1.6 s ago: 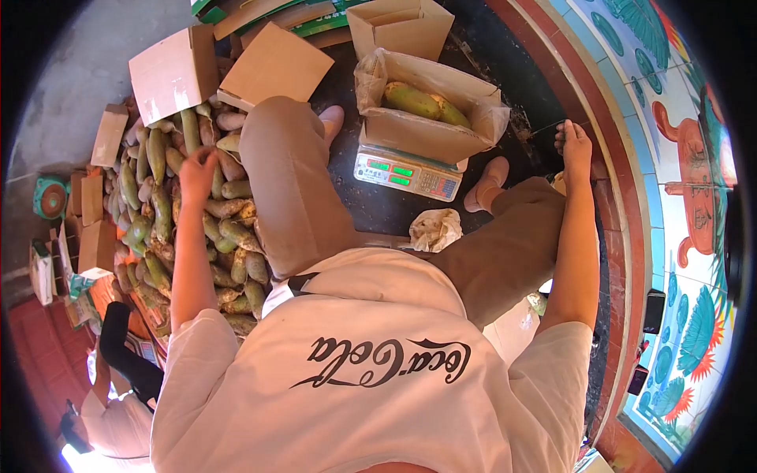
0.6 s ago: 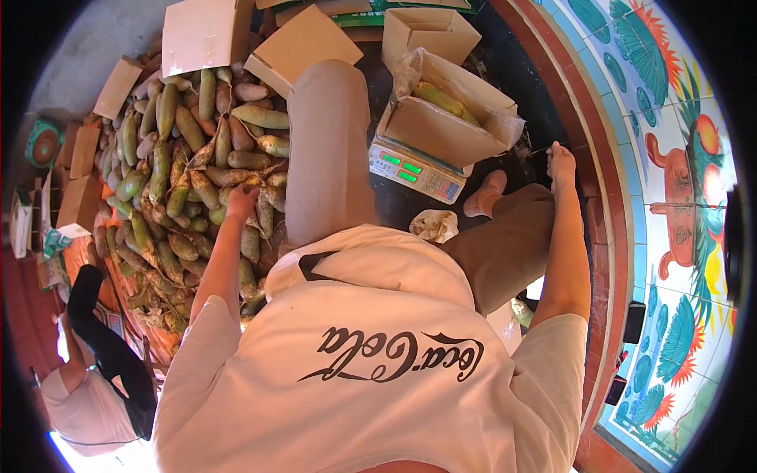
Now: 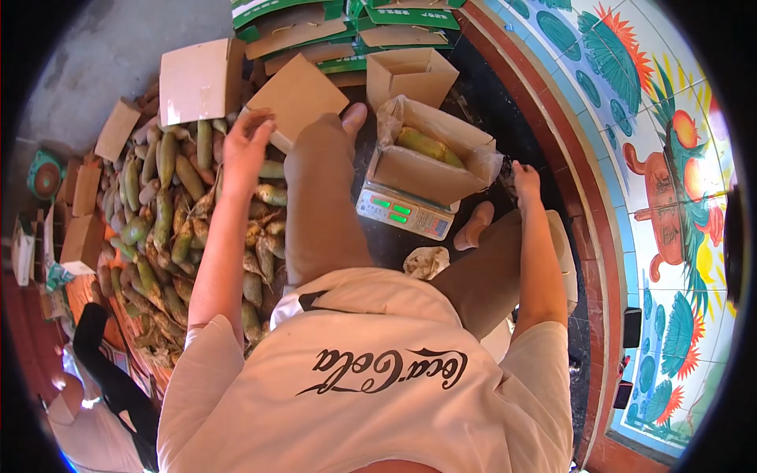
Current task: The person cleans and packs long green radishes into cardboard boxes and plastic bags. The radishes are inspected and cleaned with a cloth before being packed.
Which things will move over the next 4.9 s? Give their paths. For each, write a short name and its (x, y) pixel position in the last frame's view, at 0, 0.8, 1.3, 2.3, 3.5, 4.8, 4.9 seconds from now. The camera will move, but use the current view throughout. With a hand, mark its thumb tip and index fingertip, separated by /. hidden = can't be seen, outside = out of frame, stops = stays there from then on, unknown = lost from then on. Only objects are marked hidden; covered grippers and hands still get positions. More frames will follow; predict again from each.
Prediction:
clear plastic bag of green radishes: (432, 147) (437, 144) (444, 141) (462, 130) (447, 136) (437, 147) (438, 145)
left hand: (267, 123)/(269, 111) (381, 97)/(377, 101) (401, 108)/(393, 112) (447, 87)/(443, 93) (439, 129)/(445, 106) (445, 131)/(449, 127) (440, 128)/(444, 124)
right hand: (512, 161)/(511, 166) (506, 156)/(507, 158) (504, 145)/(499, 146) (510, 131)/(508, 132) (476, 127)/(475, 120) (450, 127)/(441, 133) (456, 124)/(447, 126)

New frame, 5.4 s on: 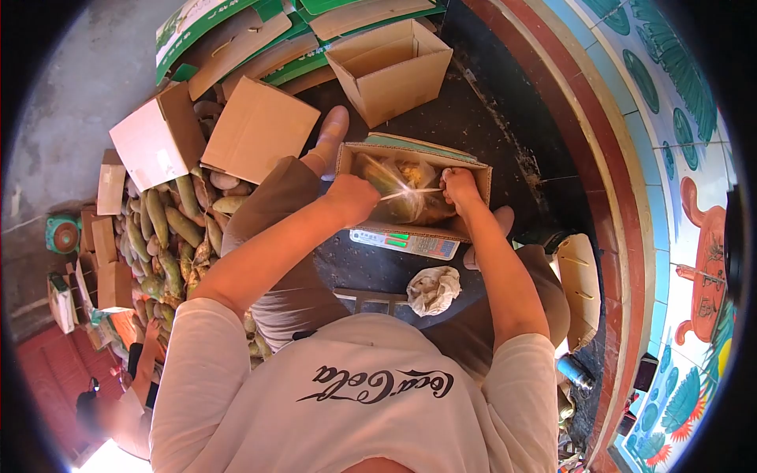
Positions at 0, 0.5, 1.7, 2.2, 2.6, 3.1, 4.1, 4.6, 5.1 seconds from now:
clear plastic bag of green radishes: (406, 192) (414, 193) (413, 198) (404, 187) (407, 191) (412, 196) (412, 189) (413, 189) (390, 192)
left hand: (367, 205)/(363, 207) (414, 165)/(416, 172) (418, 179)/(425, 174) (381, 190)/(391, 173) (384, 204)/(393, 176) (389, 209)/(398, 179) (406, 210)/(405, 176) (409, 211)/(408, 176) (368, 176)/(365, 154)
right hand: (444, 168)/(439, 180) (438, 182)/(433, 186) (421, 181)/(415, 167) (408, 200)/(420, 177) (414, 210)/(418, 178) (422, 205)/(423, 176) (443, 188)/(444, 181) (435, 195)/(442, 185) (416, 194)/(421, 176)

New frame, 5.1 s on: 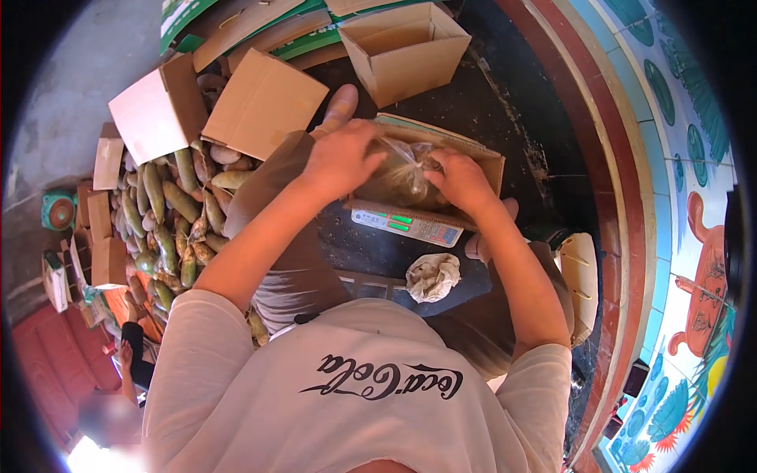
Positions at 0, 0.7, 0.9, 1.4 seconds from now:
open brown cardboard box: (422, 174) (415, 175) (416, 174) (408, 184)
left hand: (380, 156)/(379, 132) (391, 206)/(381, 178) (395, 201)/(378, 181) (371, 184)/(355, 156)
right hand: (427, 178)/(433, 160) (425, 176)/(430, 127) (425, 187)/(427, 132) (459, 160)/(476, 127)

